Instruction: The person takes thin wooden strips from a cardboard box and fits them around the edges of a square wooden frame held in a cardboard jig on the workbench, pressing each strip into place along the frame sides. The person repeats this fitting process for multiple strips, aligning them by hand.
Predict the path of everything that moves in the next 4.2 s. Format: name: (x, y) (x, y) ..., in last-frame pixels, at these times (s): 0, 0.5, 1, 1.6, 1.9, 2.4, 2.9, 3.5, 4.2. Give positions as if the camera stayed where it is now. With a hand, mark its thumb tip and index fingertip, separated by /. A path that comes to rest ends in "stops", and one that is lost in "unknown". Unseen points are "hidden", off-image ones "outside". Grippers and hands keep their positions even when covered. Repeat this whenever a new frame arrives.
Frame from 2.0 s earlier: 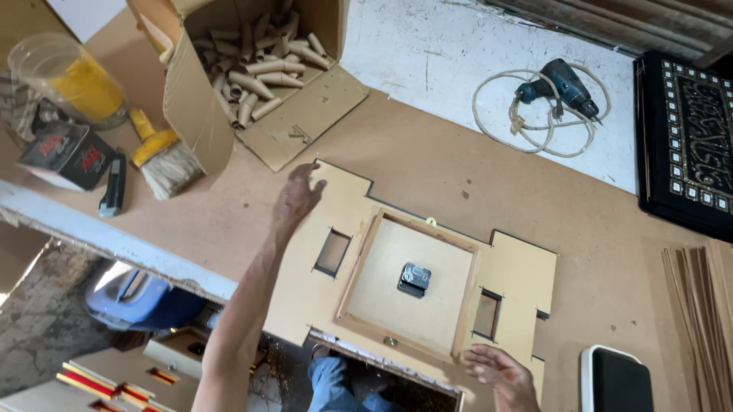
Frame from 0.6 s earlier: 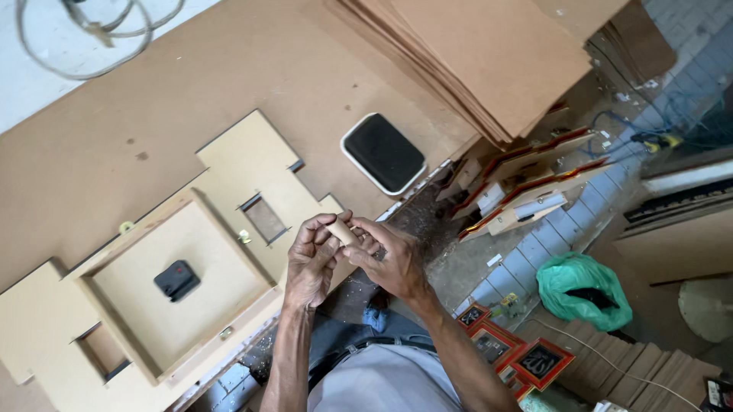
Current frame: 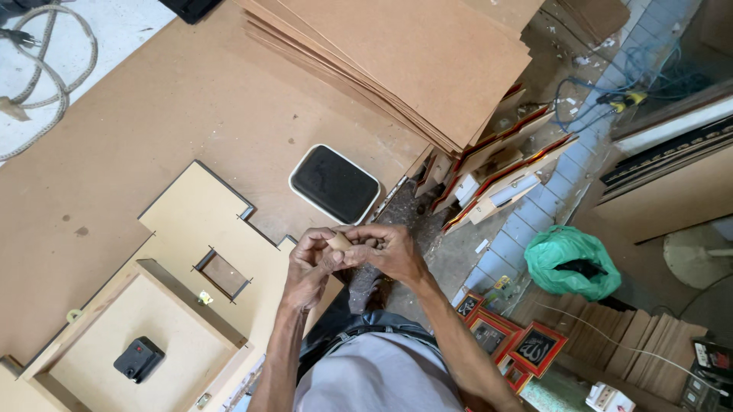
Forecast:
thin curled tan strip: (340, 243) (354, 231) (331, 226) (323, 180) (335, 184) (334, 185) (333, 184) (325, 180) (321, 179)
left hand: (340, 254)/(335, 238) (340, 240)/(348, 222) (336, 234)/(323, 219) (312, 171)/(301, 155) (326, 173)/(313, 150) (330, 172)/(304, 153) (325, 168)/(306, 156) (299, 161)/(281, 136) (366, 221)/(365, 188)
right hand: (350, 249)/(347, 233) (368, 232)/(360, 226) (351, 225)/(350, 220) (338, 193)/(346, 182) (351, 197)/(362, 183) (349, 202)/(353, 182) (337, 246)/(346, 195) (339, 248)/(348, 199) (385, 213)/(386, 198)

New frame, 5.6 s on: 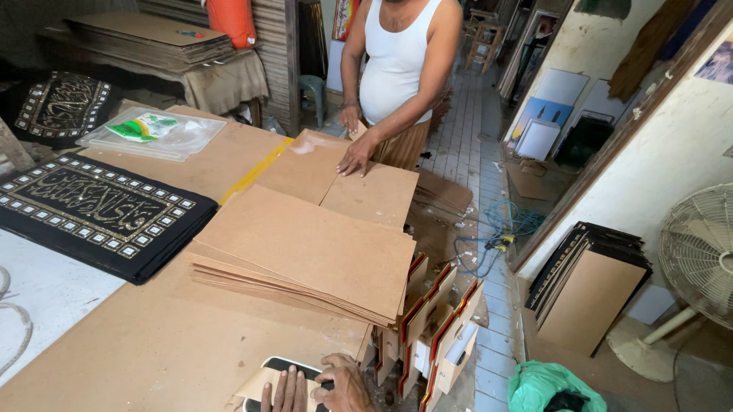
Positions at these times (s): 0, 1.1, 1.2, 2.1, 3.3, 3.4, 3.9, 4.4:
thin curled tan strip: (268, 386) (268, 382) (265, 383) (327, 400) (354, 398) (351, 396) outside outside
left hand: (305, 376)/(302, 365) (307, 378)/(302, 361) (304, 380)/(300, 363) outside/(298, 373) (325, 377)/(291, 360) (323, 370)/(292, 351) outside outside
right hand: (320, 396)/(321, 386) (317, 397)/(323, 394) (319, 399)/(323, 395) outside (394, 411)/(389, 401) (386, 405)/(380, 393) outside outside

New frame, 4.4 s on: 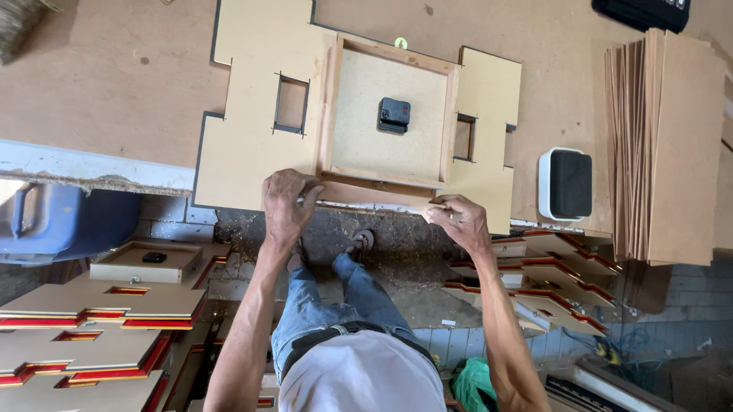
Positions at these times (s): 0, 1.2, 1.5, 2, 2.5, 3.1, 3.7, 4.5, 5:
thin curled tan strip: (372, 197) (385, 188) (385, 187) (393, 189) (395, 190) (396, 189) (418, 193) (400, 192) (406, 188)
left hand: (318, 187)/(313, 181) (318, 177)/(311, 176) (318, 179)/(311, 178) (316, 178)/(308, 175) (316, 181)/(307, 178) (317, 183)/(308, 180) (324, 180)/(312, 175) (334, 190)/(337, 173) (361, 195)/(356, 176)
right hand: (431, 213)/(434, 208) (438, 205)/(440, 204) (438, 206)/(441, 204) (437, 204)/(443, 206) (439, 202)/(441, 203) (435, 201)/(455, 183) (332, 182)/(340, 169) (411, 196)/(424, 191) (396, 195)/(408, 184)

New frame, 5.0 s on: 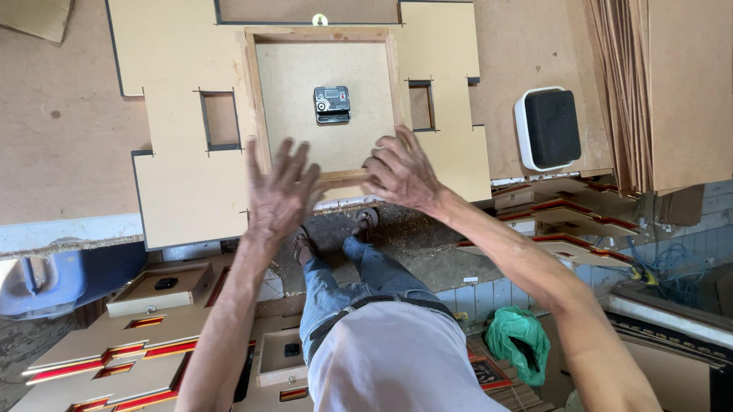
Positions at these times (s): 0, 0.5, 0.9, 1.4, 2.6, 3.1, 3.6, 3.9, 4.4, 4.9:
left hand: (324, 188)/(313, 170) (300, 187)/(295, 175) (314, 213)/(322, 195) (317, 221)/(301, 189) (394, 179)/(387, 152) (320, 180)/(300, 166) (269, 186)/(282, 171) (271, 188)/(277, 173) (294, 189)/(288, 170) (389, 184)/(387, 161)
right hand: (360, 179)/(370, 165) (370, 170)/(376, 165) (358, 214)/(356, 197) (376, 224)/(371, 191) (404, 210)/(401, 191) (404, 206)/(401, 188) (405, 206)/(402, 187) (406, 206)/(402, 187) (403, 210)/(400, 190) (395, 197)/(395, 186)

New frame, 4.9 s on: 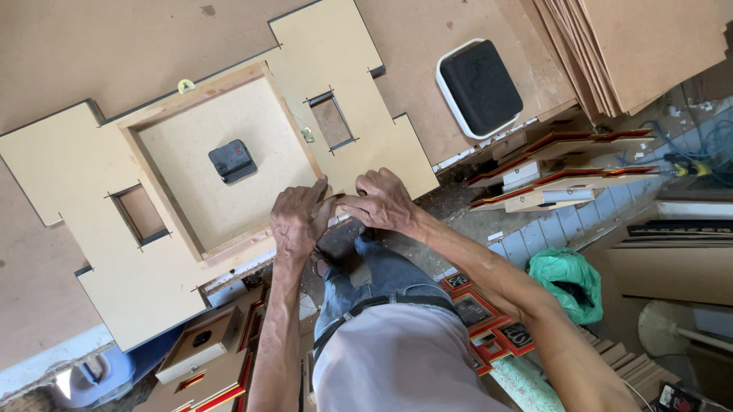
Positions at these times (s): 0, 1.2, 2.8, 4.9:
wooden clock frame with cut-out panel: (233, 161) (233, 161) (239, 134) (206, 105)
left hand: (334, 200)/(322, 179) (304, 174)/(302, 164) (198, 159)/(148, 167) (430, 208)/(427, 182)
right hand: (343, 212)/(339, 201) (338, 218)/(339, 175) (384, 197)/(395, 161) (490, 208)/(489, 195)

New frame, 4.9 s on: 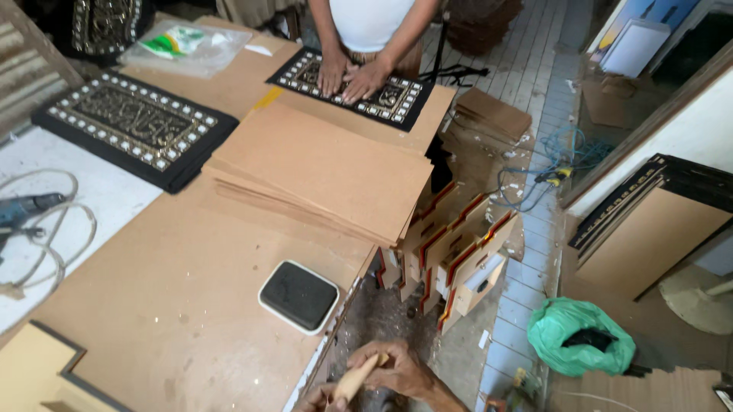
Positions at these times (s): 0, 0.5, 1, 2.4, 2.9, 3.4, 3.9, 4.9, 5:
thin curled tan strip: (355, 379) (339, 361) (322, 341) (306, 301) (300, 297) (293, 295) stops
right hand: (368, 376)/(361, 365) (377, 315)/(369, 305) (332, 340)/(325, 317) (322, 318)/(343, 302) (322, 339)/(321, 313) (313, 358)/(313, 313) (359, 330)/(353, 322) (330, 318)/(344, 310) (330, 316)/(344, 315)

